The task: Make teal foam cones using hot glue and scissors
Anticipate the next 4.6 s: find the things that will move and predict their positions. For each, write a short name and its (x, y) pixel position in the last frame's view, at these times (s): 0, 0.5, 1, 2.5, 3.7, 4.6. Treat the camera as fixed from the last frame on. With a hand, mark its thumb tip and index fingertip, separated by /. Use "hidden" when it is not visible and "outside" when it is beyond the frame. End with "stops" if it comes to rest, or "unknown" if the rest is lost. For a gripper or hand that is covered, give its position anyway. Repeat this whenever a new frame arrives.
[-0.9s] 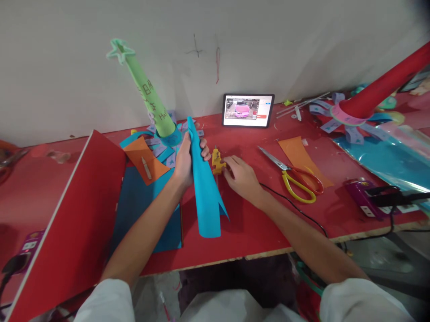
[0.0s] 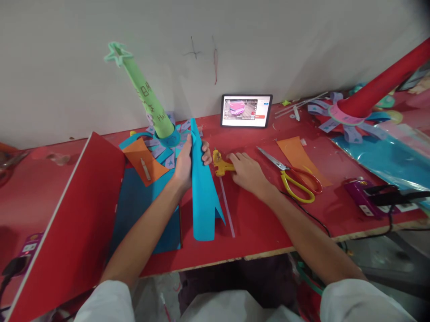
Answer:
yellow hot glue gun: (220, 165) (247, 140) (237, 148) (235, 149) (237, 148) (232, 151)
left hand: (191, 131)/(200, 147) (194, 131)/(204, 145) (200, 133)/(210, 152) (196, 135)/(209, 152) (199, 137)/(210, 151) (194, 133)/(209, 154)
right hand: (236, 170)/(228, 159) (241, 146)/(238, 149) (235, 155)/(232, 163) (232, 156)/(238, 170) (233, 156)/(239, 170) (231, 159)/(229, 168)

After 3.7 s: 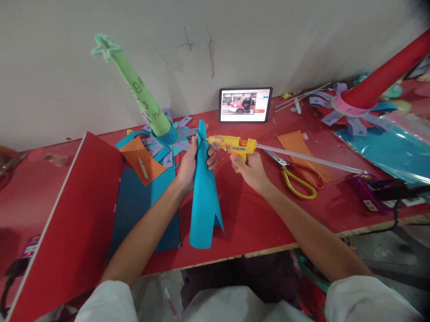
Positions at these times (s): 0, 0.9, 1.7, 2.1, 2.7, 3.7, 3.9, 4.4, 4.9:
yellow hot glue gun: (234, 145) (230, 148) (235, 145) (241, 140) (232, 151) (223, 164) stops
left hand: (196, 134)/(207, 148) (190, 130)/(206, 151) (193, 130)/(208, 152) (197, 129)/(209, 152) (195, 126)/(205, 148) (206, 135)/(215, 145) (205, 136)/(215, 145) (204, 135)/(214, 144) (202, 134)/(214, 141)
right hand: (230, 153)/(238, 167) (228, 156)/(228, 165) (231, 154)/(231, 165) (235, 148)/(231, 154) (236, 158)/(237, 153) (205, 138)/(215, 149) (207, 141)/(214, 149) (212, 143)/(214, 149) (213, 146)/(215, 150)

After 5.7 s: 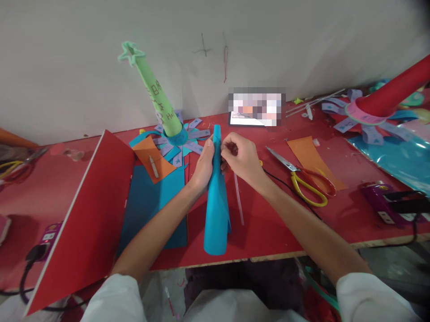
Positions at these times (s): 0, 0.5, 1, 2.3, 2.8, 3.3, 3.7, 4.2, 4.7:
teal foam cone: (216, 196) (216, 196) (217, 190) (231, 190) (231, 184) (229, 183) stops
left hand: (215, 137)/(225, 142) (213, 136)/(223, 145) (204, 132)/(215, 152) (212, 132)/(214, 134) (199, 126)/(195, 147) (208, 134)/(207, 145) (208, 139)/(208, 144) (206, 145)/(207, 149) (207, 147)/(210, 150)
right hand: (223, 149)/(226, 152) (222, 147)/(226, 152) (228, 151)/(235, 166) (228, 171)/(217, 173) (230, 167)/(220, 165) (233, 159)/(218, 166) (224, 170)/(222, 158) (219, 173)/(222, 151) (216, 176)/(220, 147)

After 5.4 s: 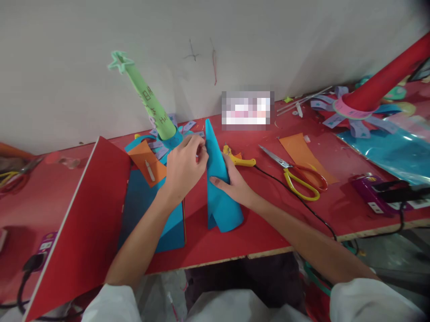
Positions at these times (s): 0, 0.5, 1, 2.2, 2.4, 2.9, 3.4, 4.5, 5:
teal foam cone: (219, 181) (225, 178) (216, 174) (206, 181) stops
yellow hot glue gun: (232, 157) (232, 157) (230, 157) (242, 144) (239, 146) (239, 147) (240, 146) stops
left hand: (202, 149)/(204, 152) (216, 151)/(224, 155) (205, 147)/(214, 151) (210, 151)/(219, 154) stops
right hand: (209, 177)/(212, 151) (224, 157)/(220, 153) (234, 150)/(224, 156) (239, 151)/(236, 153) (238, 152)/(236, 159) (239, 152)/(238, 161) (239, 152)/(241, 161) (239, 152)/(246, 169) (240, 150)/(246, 168)

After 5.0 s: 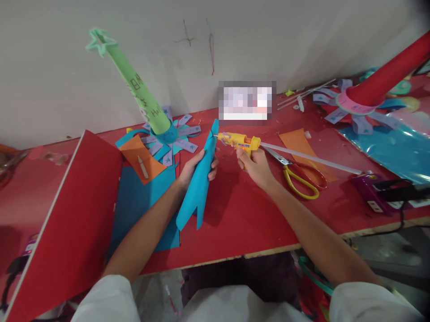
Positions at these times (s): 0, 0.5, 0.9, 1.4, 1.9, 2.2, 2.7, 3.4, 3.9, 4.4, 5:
yellow hot glue gun: (241, 141) (242, 141) (241, 142) (241, 142) (242, 141) (242, 141) (241, 142) (240, 142) (252, 135) (233, 148) (228, 153)
left hand: (206, 149)/(217, 151) (207, 150)/(218, 151) (208, 151)/(219, 152) (207, 150)/(218, 152) (209, 153)/(221, 153) (209, 152)/(220, 153) (209, 151)/(219, 152) (208, 152)/(219, 153) (200, 143)/(211, 144) (194, 141)/(205, 141) (194, 141)/(204, 144)
right hand: (238, 147)/(244, 166) (240, 147)/(233, 156) (240, 147)/(234, 156) (239, 147)/(234, 157) (241, 146)/(236, 157) (241, 146)/(237, 158) (241, 147)/(235, 157) (239, 147)/(235, 158) (249, 139)/(241, 148) (235, 156)/(235, 148) (237, 151)/(232, 155)

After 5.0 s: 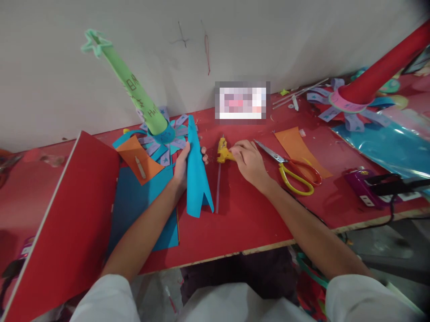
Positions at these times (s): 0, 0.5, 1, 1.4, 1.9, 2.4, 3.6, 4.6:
teal foam cone: (196, 171) (196, 171) (196, 171) (197, 172) (200, 159) (203, 158) (210, 158) (213, 157)
left hand: (191, 140)/(200, 143) (192, 140)/(202, 139) (193, 140)/(203, 139) (193, 140)/(203, 139) (189, 129)/(199, 135) (203, 136)/(208, 129) (203, 140)/(204, 128) (213, 146)/(214, 140)
right hand: (233, 149)/(228, 154) (235, 150)/(233, 164) (233, 152)/(230, 157) (230, 154)/(226, 156) (217, 166)/(205, 165) (214, 174)/(202, 168) (225, 166)/(208, 162) (226, 156)/(209, 165)

